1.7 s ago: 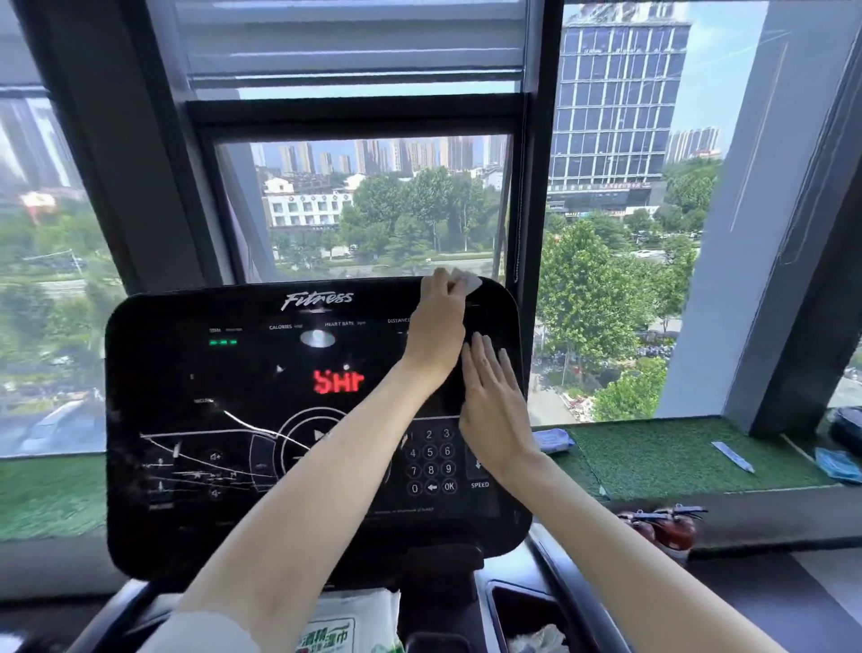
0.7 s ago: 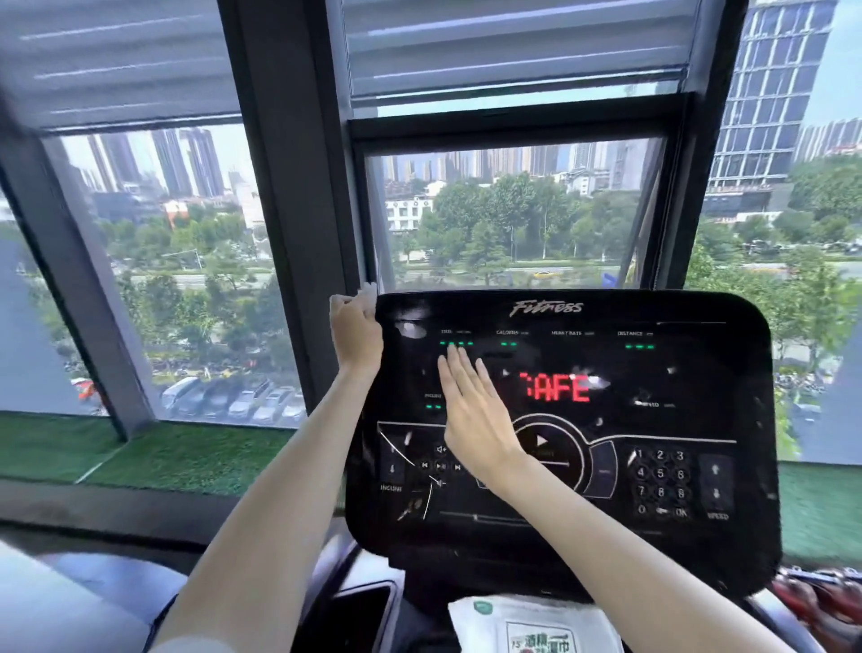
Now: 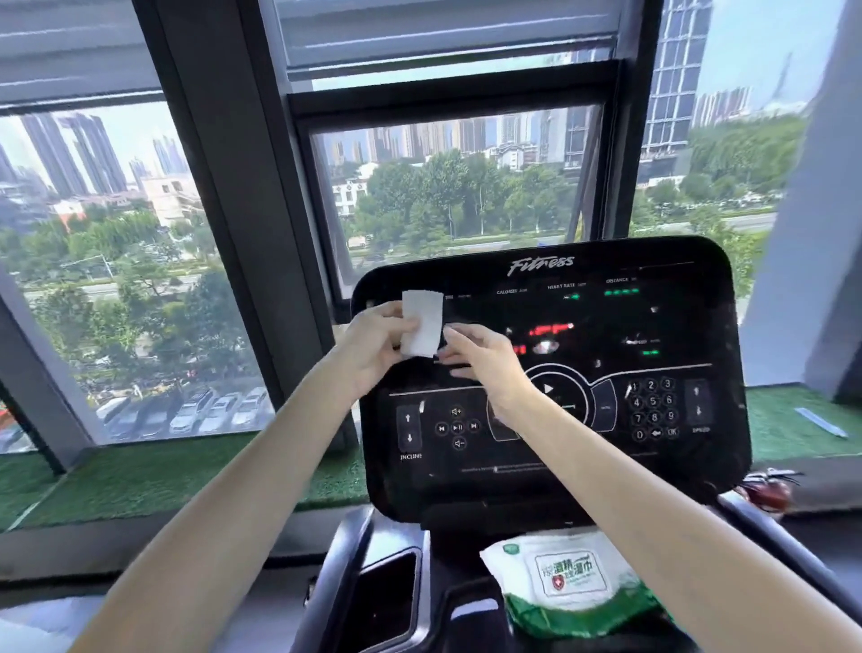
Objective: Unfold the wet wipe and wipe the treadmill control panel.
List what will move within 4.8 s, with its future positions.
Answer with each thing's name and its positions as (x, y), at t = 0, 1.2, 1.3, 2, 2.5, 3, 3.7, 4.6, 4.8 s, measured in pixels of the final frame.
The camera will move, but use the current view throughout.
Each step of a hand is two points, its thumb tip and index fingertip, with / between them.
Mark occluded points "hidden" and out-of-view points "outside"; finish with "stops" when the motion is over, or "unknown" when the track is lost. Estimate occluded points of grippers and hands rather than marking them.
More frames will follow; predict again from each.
white wet wipe: (422, 323) (717, 293) (734, 259) (738, 289) (760, 355) (761, 356) (772, 407) (770, 443) (768, 446)
left hand: (421, 325)/(427, 312) (720, 290)/(713, 291) (721, 268)/(722, 262) (713, 306)/(742, 293) (733, 357)/(770, 355) (728, 361)/(765, 356) (750, 409)/(776, 412) (733, 435)/(756, 440) (727, 439)/(753, 444)
right hand: (447, 333)/(443, 331) (778, 390)/(749, 355) (773, 402)/(744, 361) (776, 425)/(745, 375) (772, 431)/(741, 378) (795, 478)/(766, 416) (779, 484)/(761, 419) (792, 538)/(752, 471) (796, 539)/(743, 498)

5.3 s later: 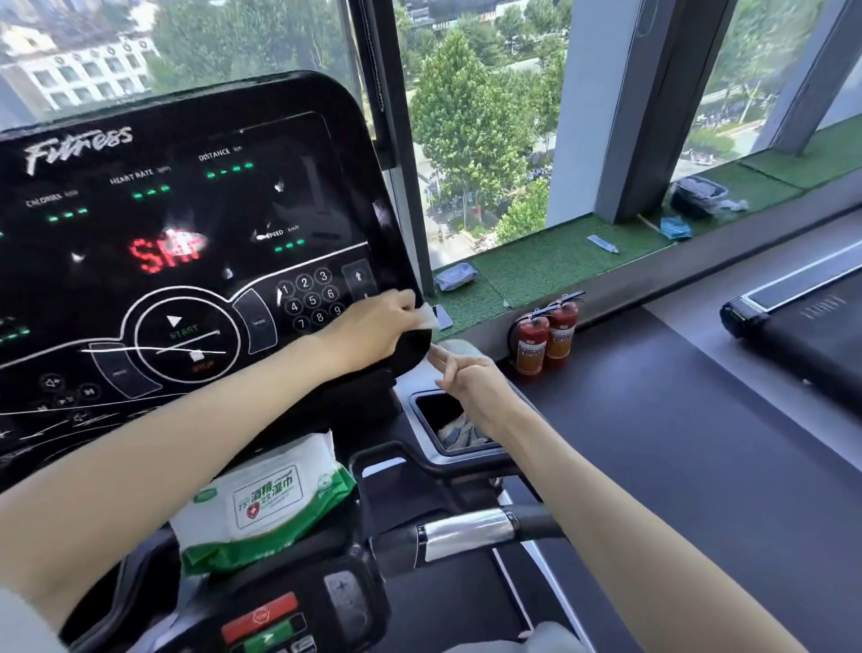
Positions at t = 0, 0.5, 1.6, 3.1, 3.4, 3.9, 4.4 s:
white wet wipe: (426, 318) (418, 325) (395, 222) (288, 396) (226, 424) (81, 473) (19, 515)
left hand: (389, 324)/(411, 326) (379, 325)/(404, 330) (341, 268)/(375, 234) (219, 426)/(278, 397) (164, 457)/(218, 431) (22, 506)/(75, 479) outside/(11, 518)
right hand: (453, 391)/(445, 392) (453, 388)/(441, 384) (441, 377)/(417, 378) (358, 411)/(322, 375) (284, 432)/(245, 418) (126, 497)/(88, 478) (109, 502)/(88, 476)

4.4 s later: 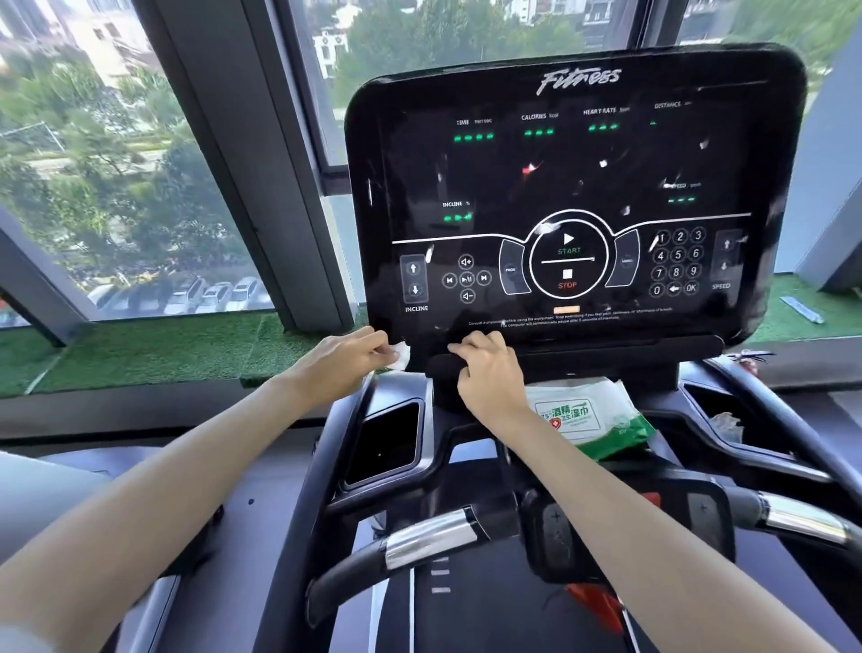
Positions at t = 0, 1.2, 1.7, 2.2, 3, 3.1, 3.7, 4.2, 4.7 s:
white wet wipe: (397, 357) (516, 205) (379, 120) (431, 143) (392, 124) (468, 139) (498, 136) (461, 123) (462, 126)
left hand: (362, 363)/(391, 357) (515, 212)/(512, 199) (380, 126)/(382, 123) (439, 170)/(448, 154) (408, 149)/(406, 125) (478, 156)/(480, 143) (488, 161)/(506, 127) (461, 170)/(480, 121) (452, 172)/(476, 124)
right hand: (474, 368)/(453, 345) (535, 204)/(532, 187) (521, 236)/(507, 195) (508, 228)/(494, 172) (512, 243)/(501, 185) (511, 243)/(500, 184) (549, 210)/(513, 154) (591, 213)/(593, 136) (593, 235)/(586, 160)

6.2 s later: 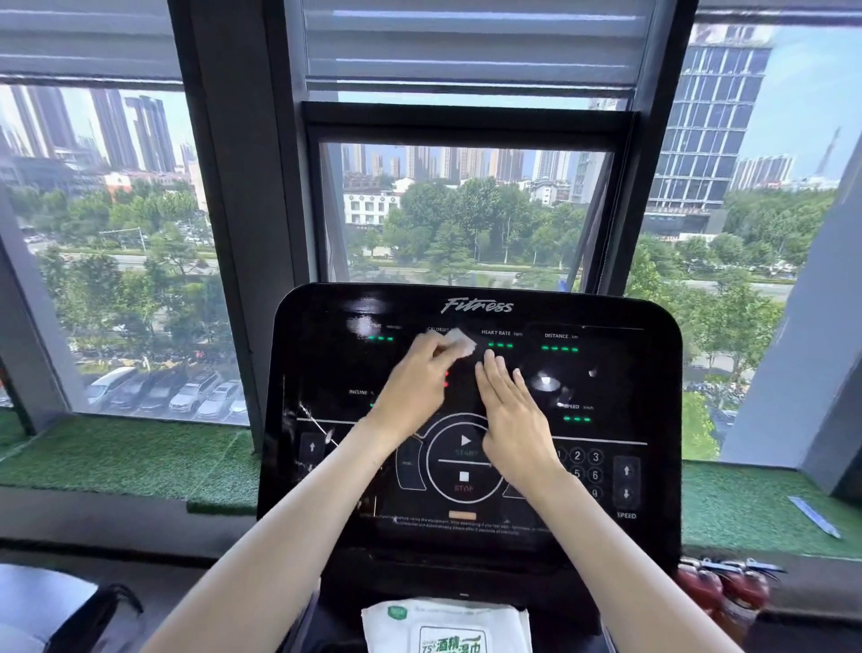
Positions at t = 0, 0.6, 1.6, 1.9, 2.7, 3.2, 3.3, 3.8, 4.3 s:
white wet wipe: (458, 345) (481, 340) (440, 322) (562, 327) (608, 330) (608, 332) (585, 331) (648, 379) (629, 361)
left hand: (438, 364)/(464, 338) (457, 363)/(482, 336) (424, 353)/(444, 323) (545, 347)/(571, 329) (576, 344)/(615, 331) (571, 345)/(615, 328) (551, 349)/(594, 327) (611, 374)/(663, 381) (593, 360)/(635, 360)
right hand: (505, 425)/(485, 361) (557, 422)/(546, 360) (550, 423)/(546, 357) (578, 423)/(568, 361) (602, 456)/(596, 388) (602, 460)/(593, 393) (599, 460)/(592, 392) (608, 471)/(610, 405) (611, 471)/(609, 403)

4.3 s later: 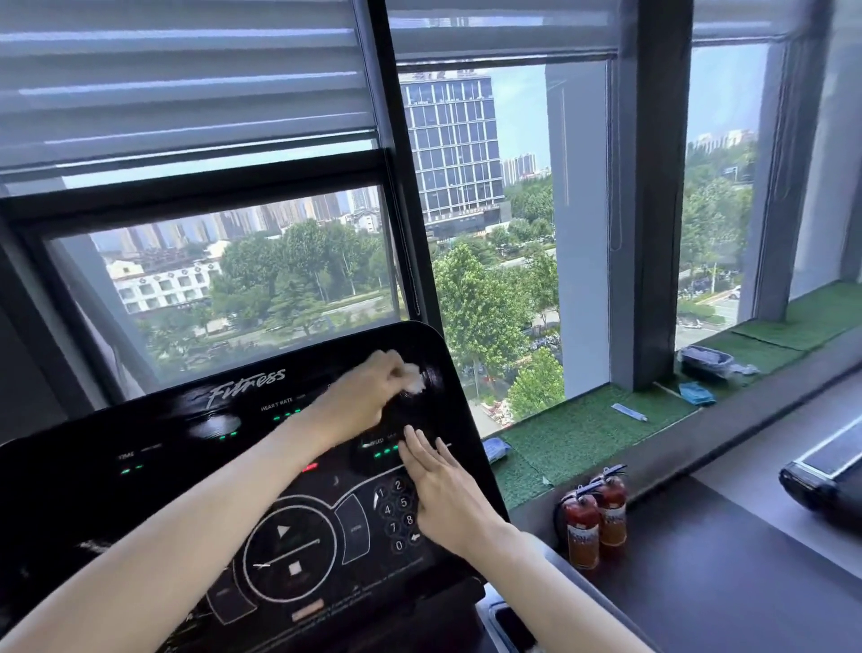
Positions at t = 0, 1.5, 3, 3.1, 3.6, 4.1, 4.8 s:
white wet wipe: (409, 380) (274, 405) (176, 509) (180, 517) (48, 563) (35, 530) (201, 504)
left hand: (381, 391)/(414, 377) (262, 450)/(277, 411) (171, 555)/(185, 503) (169, 555)/(180, 511) (74, 597)/(53, 545) (36, 588)/(42, 517) (172, 550)/(200, 499)
right hand: (424, 488)/(402, 426) (417, 494)/(402, 432) (369, 532)/(361, 476) (370, 535)/(362, 475) (372, 549)/(362, 475) (375, 542)/(363, 477) (378, 554)/(363, 480)

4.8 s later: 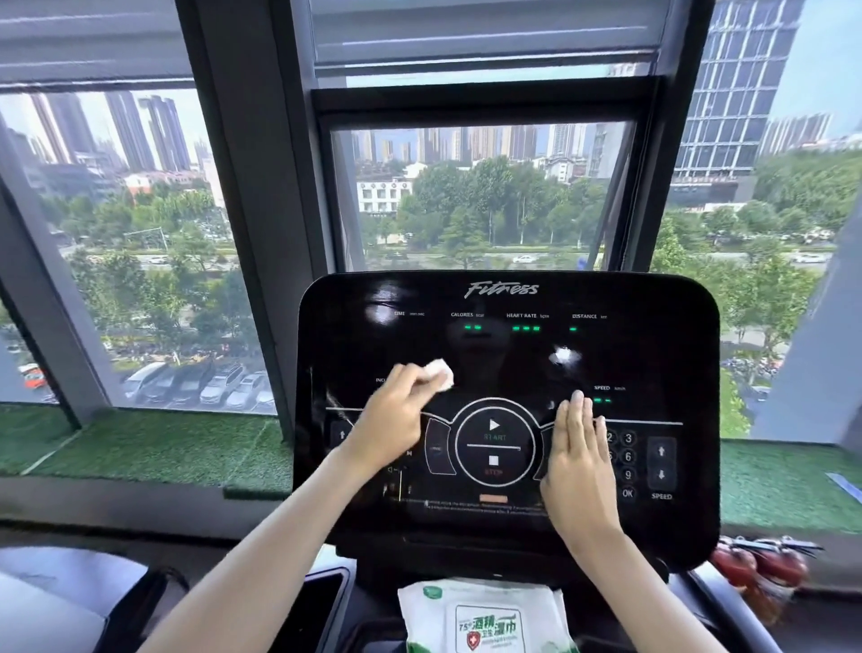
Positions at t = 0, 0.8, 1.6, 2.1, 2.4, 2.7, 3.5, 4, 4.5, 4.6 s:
white wet wipe: (438, 374) (440, 335) (573, 423) (540, 358) (531, 336) (565, 334) (669, 411) (652, 356) (673, 485) (666, 434)
left hand: (409, 400)/(439, 370) (436, 370)/(444, 332) (533, 434)/(579, 419) (527, 392)/(547, 370) (521, 372)/(537, 347) (548, 363)/(566, 342) (627, 407)/(666, 414) (622, 380)/(649, 365) (622, 471)/(668, 482) (612, 441)/(655, 441)
right hand: (567, 488)/(574, 417) (564, 487)/(573, 413) (628, 481)/(621, 408) (624, 477)/(620, 405) (626, 479)/(620, 405) (643, 501)/(650, 428) (646, 532)/(644, 454) (675, 551)/(667, 467) (657, 639)/(650, 552) (653, 643)/(650, 553)

